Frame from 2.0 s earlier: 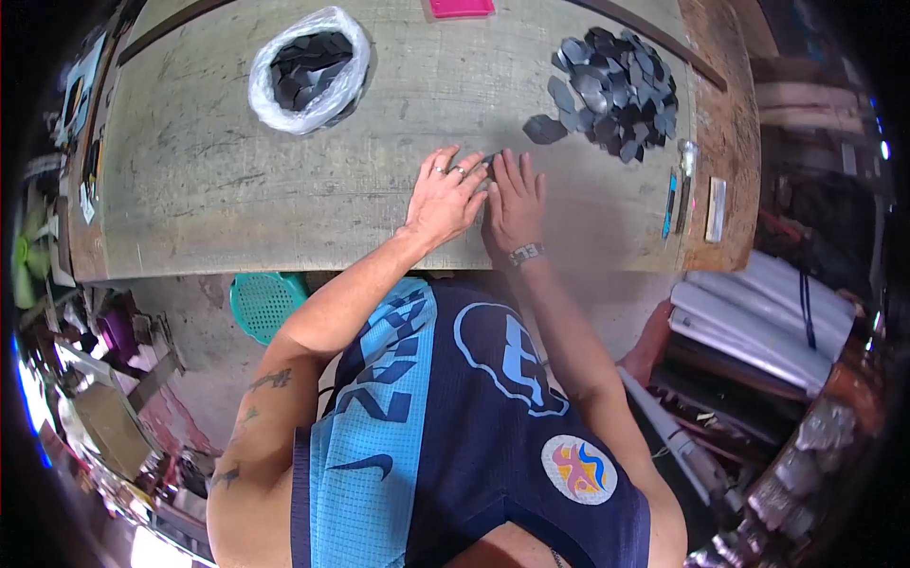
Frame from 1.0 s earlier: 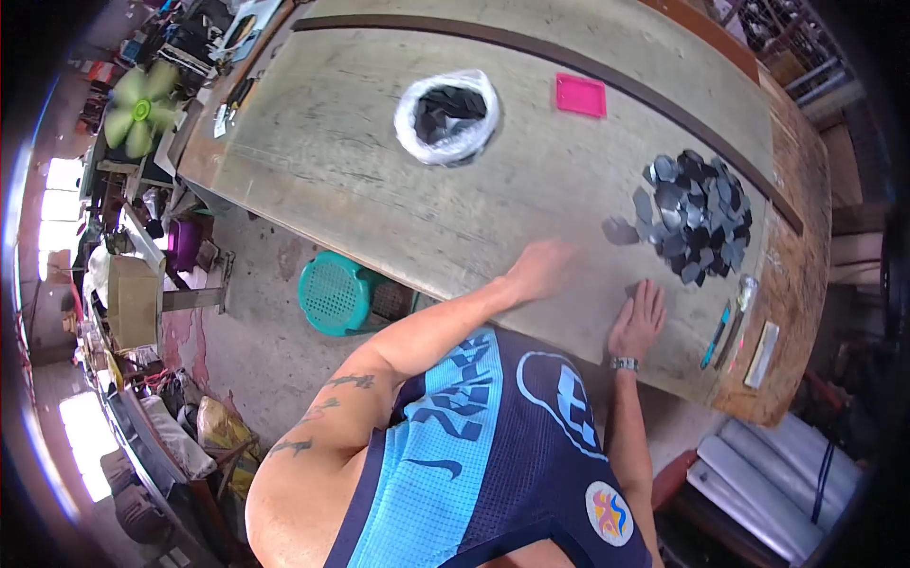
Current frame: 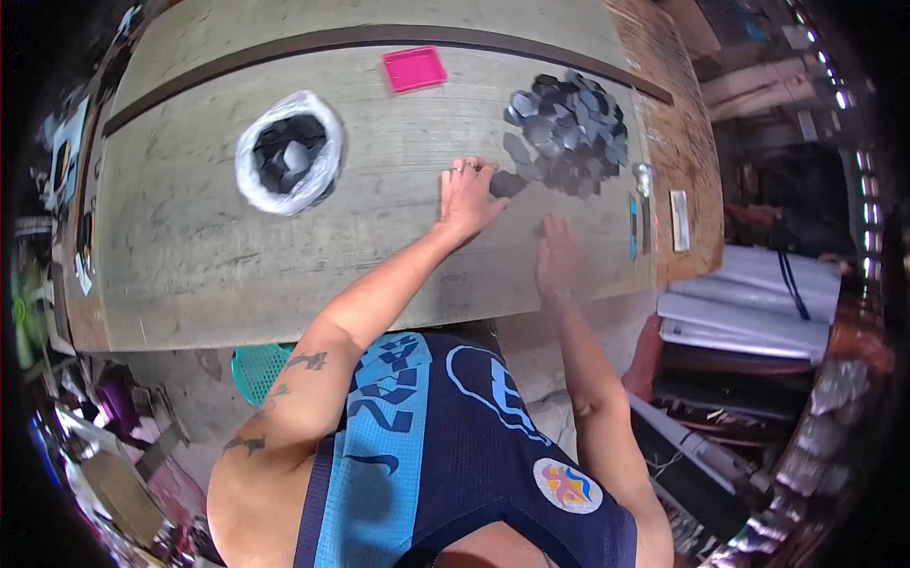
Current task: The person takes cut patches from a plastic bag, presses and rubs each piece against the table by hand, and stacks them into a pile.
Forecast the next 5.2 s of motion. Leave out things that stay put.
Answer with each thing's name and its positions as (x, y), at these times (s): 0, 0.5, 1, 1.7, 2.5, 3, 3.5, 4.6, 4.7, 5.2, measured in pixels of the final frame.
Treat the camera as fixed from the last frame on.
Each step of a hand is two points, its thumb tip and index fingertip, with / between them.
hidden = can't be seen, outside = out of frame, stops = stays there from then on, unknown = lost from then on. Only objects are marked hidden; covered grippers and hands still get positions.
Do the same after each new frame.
dark hexagonal patch: (506, 185) (507, 175) (537, 231) (521, 235) (537, 232) (532, 240) (510, 244) (460, 216) (462, 217) (486, 231)
left hand: (505, 200)/(495, 168) (511, 187)/(502, 167) (538, 251)/(533, 225) (523, 264)/(526, 236) (528, 252)/(526, 224) (540, 234)/(534, 229) (519, 239)/(517, 237) (465, 230)/(442, 206) (456, 230)/(431, 204) (483, 254)/(474, 229)
right hand: (545, 243)/(548, 219) (541, 242)/(547, 218) (557, 234)/(557, 216) (528, 243)/(537, 219) (558, 232)/(562, 211) stops

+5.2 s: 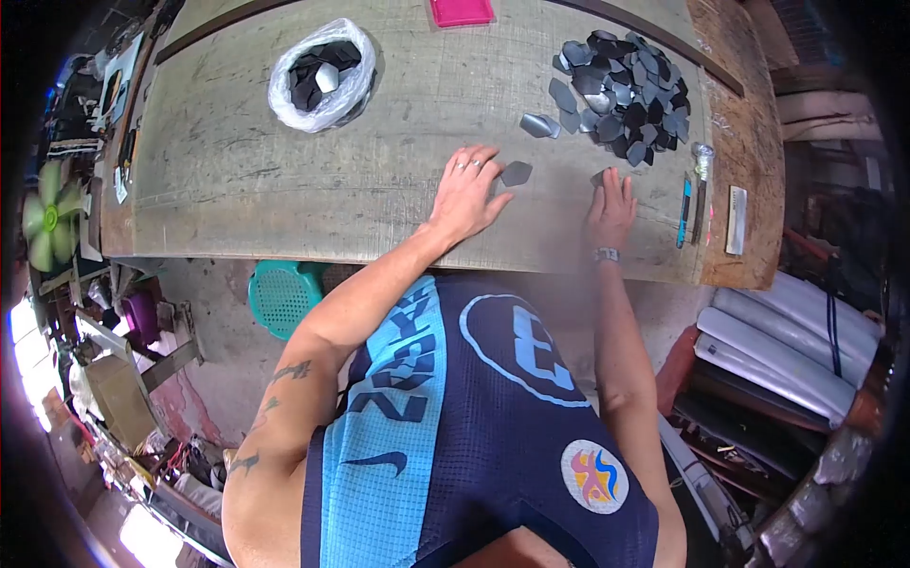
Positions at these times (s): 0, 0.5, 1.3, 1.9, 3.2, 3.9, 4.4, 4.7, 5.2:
dark square of sandpaper: (601, 180) (516, 168) (521, 167) (520, 171) (602, 186) (605, 186) (603, 184) (602, 184) (556, 166)
dark hexagonal patch: (515, 173) hidden hidden hidden (527, 202) (333, 62) hidden hidden hidden
dark hexagonal patch: (535, 126) (535, 126) (535, 126) (535, 126) (535, 126) (535, 126) (521, 114) (529, 163) (534, 169)
left hand: (509, 198)/(502, 169) (492, 219)/(502, 186) (491, 219)/(503, 186) (491, 217)/(502, 184) (523, 207)/(516, 197) (354, 51)/(347, 42) (517, 123)/(514, 104) (524, 166)/(513, 168) (521, 190)/(527, 177)
right hand: (598, 190)/(605, 170) (514, 187)/(518, 161) (509, 184)/(524, 158) (511, 190)/(528, 162) (589, 198)/(610, 174) (591, 199)/(609, 177) (595, 198)/(606, 177) (599, 196)/(606, 179) (548, 182)/(548, 162)

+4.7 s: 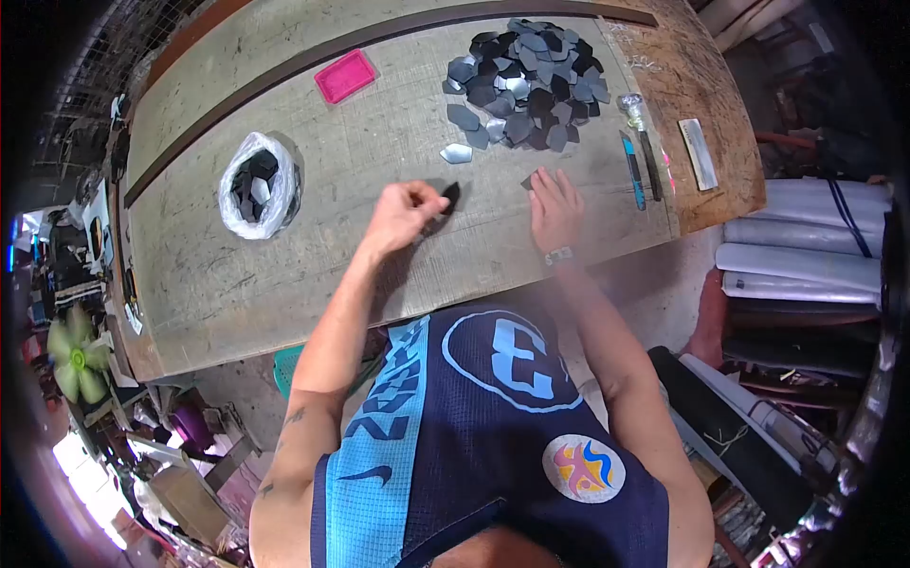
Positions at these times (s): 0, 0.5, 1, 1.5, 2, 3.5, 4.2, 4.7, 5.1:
dark square of sandpaper: (532, 183) (476, 187) (459, 194) (463, 194) (459, 189) (494, 195) (474, 190) (453, 186) (452, 200)
left hand: (443, 203)/(436, 208) (453, 223)/(453, 209) (445, 235)/(450, 213) (446, 236)/(452, 213) (448, 236)/(453, 215) (447, 226)/(425, 207) (439, 237)/(435, 214) stops
right hand: (533, 196)/(534, 177) (474, 205)/(469, 187) (470, 222)/(457, 191) (484, 232)/(457, 199) (466, 221)/(454, 188) (495, 210)/(490, 189) (473, 207)/(476, 188) (461, 219)/(453, 188) (457, 229)/(448, 199)

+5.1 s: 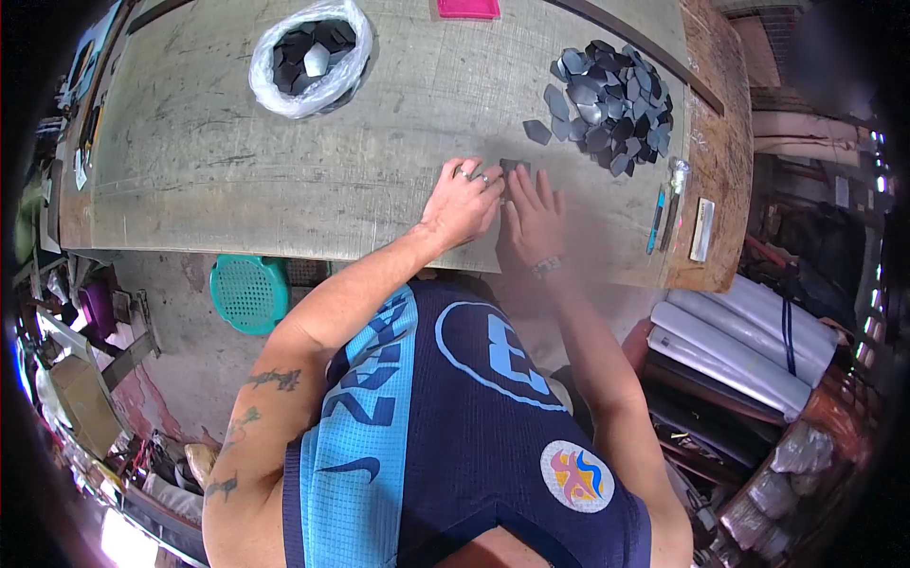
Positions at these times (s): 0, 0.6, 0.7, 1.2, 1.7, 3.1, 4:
dark square of sandpaper: (515, 172) (520, 174) (521, 171) (517, 176) (518, 162) (577, 193) (579, 193)
left hand: (493, 200)/(501, 181) (494, 199)/(503, 182) (495, 200)/(503, 182) (496, 199)/(503, 183) (496, 199)/(506, 181) (387, 94)/(389, 90) (472, 138)/(474, 123)
right hand: (507, 201)/(511, 169) (505, 203)/(517, 174) (506, 201)/(518, 171) (511, 211)/(515, 180) (506, 195)/(518, 165) (570, 204)/(588, 184) (561, 204)/(589, 186)

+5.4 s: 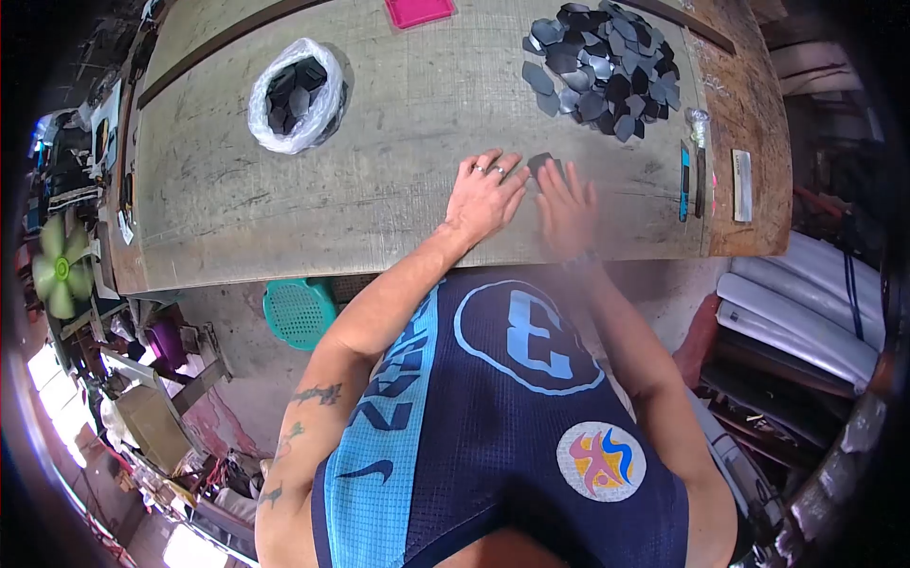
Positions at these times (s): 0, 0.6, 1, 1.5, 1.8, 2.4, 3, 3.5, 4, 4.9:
dark square of sandpaper: (542, 168) (544, 165) (543, 156) (543, 166) (543, 167) (598, 183) (582, 154) (524, 169) (517, 153) (553, 166)
left hand: (520, 188)/(526, 168) (520, 188)/(525, 168) (520, 191)/(526, 172) (520, 192)/(526, 173) (520, 190)/(525, 169) (533, 170)/(567, 158) (531, 185)/(511, 160) (507, 211)/(510, 183) stops
right hand: (540, 196)/(542, 169) (537, 192)/(536, 162) (533, 185)/(539, 153) (538, 186)/(544, 156) (538, 193)/(546, 164) (579, 204)/(594, 175) (588, 166)/(589, 158) (521, 202)/(518, 174) (513, 188)/(512, 158) (530, 195)/(546, 158)

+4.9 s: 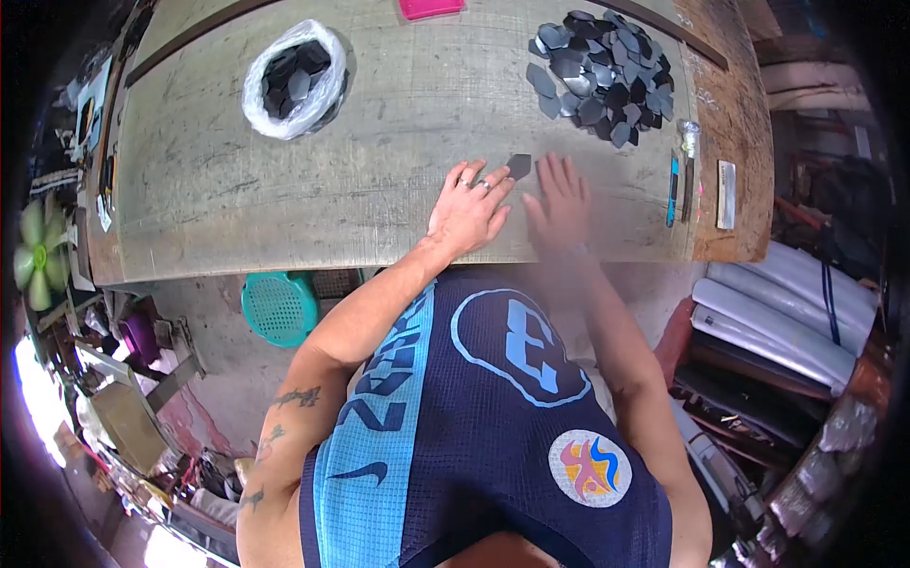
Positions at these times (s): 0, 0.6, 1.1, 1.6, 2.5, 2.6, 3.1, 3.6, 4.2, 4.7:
dark square of sandpaper: (552, 168) (548, 166) (525, 165) (557, 164) (606, 163) stops
left hand: (506, 210)/(512, 182) (506, 209)/(514, 183) (506, 209)/(512, 181) (505, 209)/(511, 180) (519, 173)/(512, 150) (518, 176)/(513, 162) (288, 60)/(290, 56) (349, 46)/outside (527, 71)/(528, 53) (555, 76)/(546, 67)
right hand: (528, 195)/(545, 160) (548, 183)/(552, 163) (518, 200)/(522, 168) unknown

